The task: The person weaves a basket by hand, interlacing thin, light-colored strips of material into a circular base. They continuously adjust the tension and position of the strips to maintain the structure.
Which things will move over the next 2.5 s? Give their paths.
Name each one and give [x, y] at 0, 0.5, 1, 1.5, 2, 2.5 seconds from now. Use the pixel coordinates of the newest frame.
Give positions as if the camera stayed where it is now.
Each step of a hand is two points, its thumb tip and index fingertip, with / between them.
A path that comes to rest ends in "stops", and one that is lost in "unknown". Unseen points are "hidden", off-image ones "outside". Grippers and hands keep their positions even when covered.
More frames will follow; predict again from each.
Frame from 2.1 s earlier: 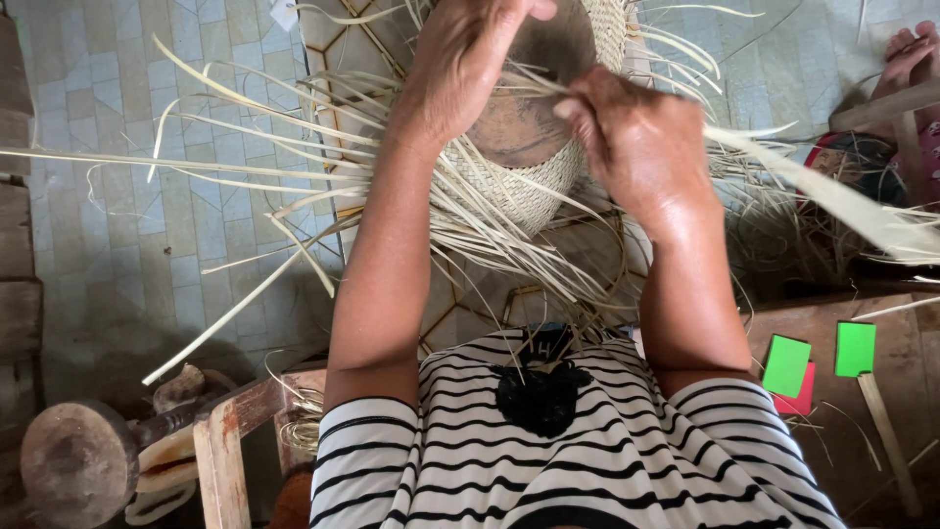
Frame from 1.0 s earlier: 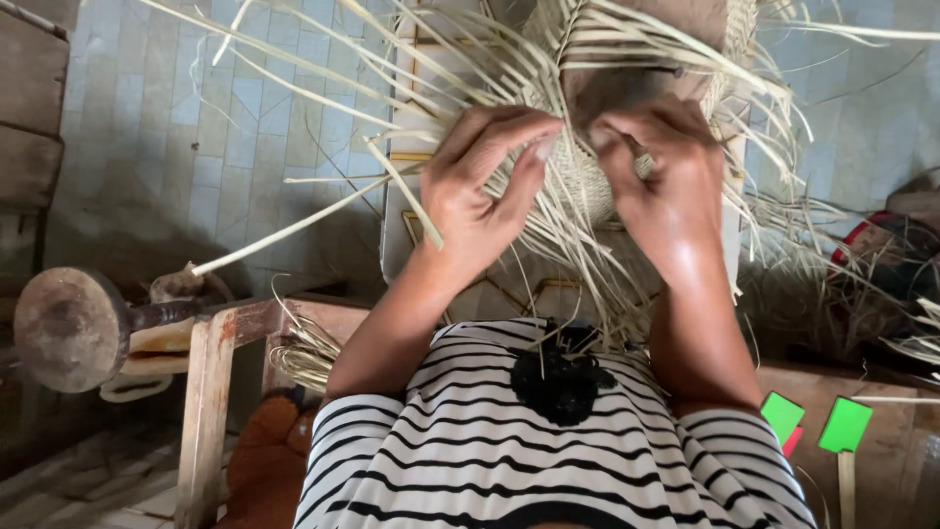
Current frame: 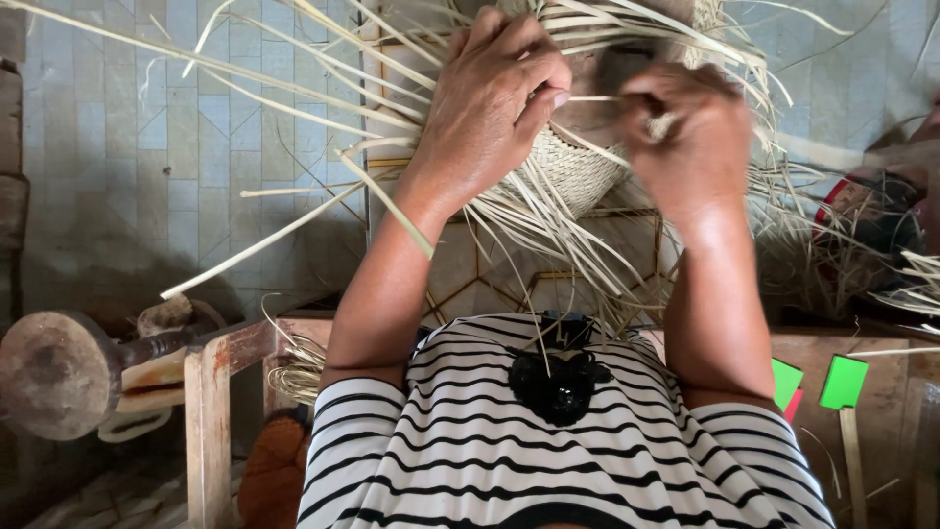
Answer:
woven straw basket on a round wooden form: [609, 81] [613, 79] [614, 72] [618, 73] [617, 74] [602, 54]
left hand: [554, 85]/[546, 101] [557, 86]/[547, 96] [559, 75]/[556, 85] [588, 81]/[575, 72] [569, 77]/[566, 86] [604, 184]/[600, 175]
right hand: [629, 92]/[609, 111] [900, 143]/[882, 143] [576, 74]/[589, 76] [625, 75]/[600, 59] [803, 103]/[824, 46] [921, 61]/[885, 48]

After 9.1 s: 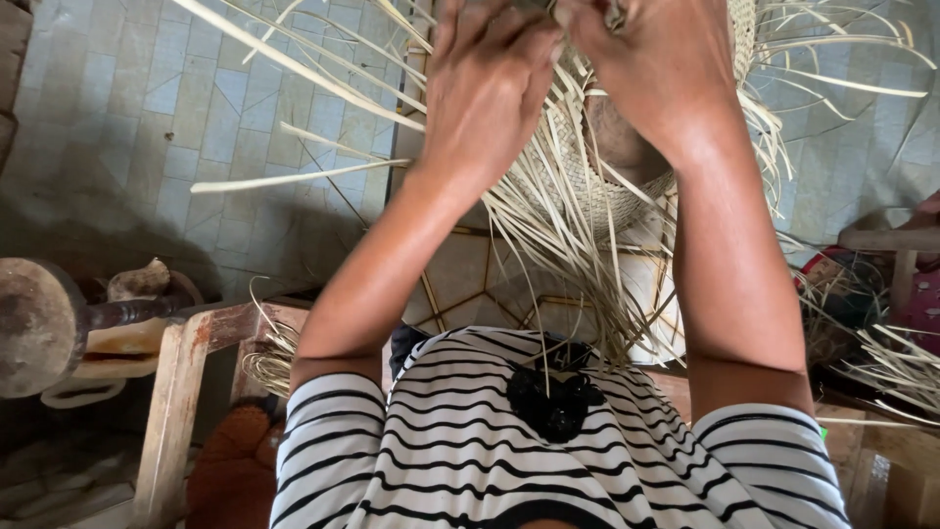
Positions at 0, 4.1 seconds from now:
right hand: outside/[594, 25] outside/[648, 17]

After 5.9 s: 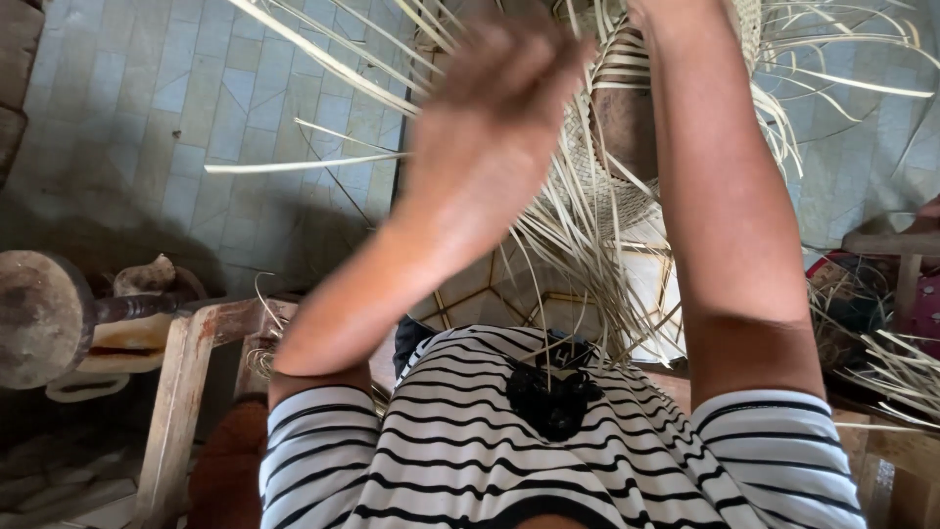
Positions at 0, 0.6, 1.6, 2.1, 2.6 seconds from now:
left hand: [545, 65]/[558, 69] [609, 197]/[619, 146] [603, 196]/[616, 164] [500, 84]/[514, 70] [526, 53]/[528, 72]

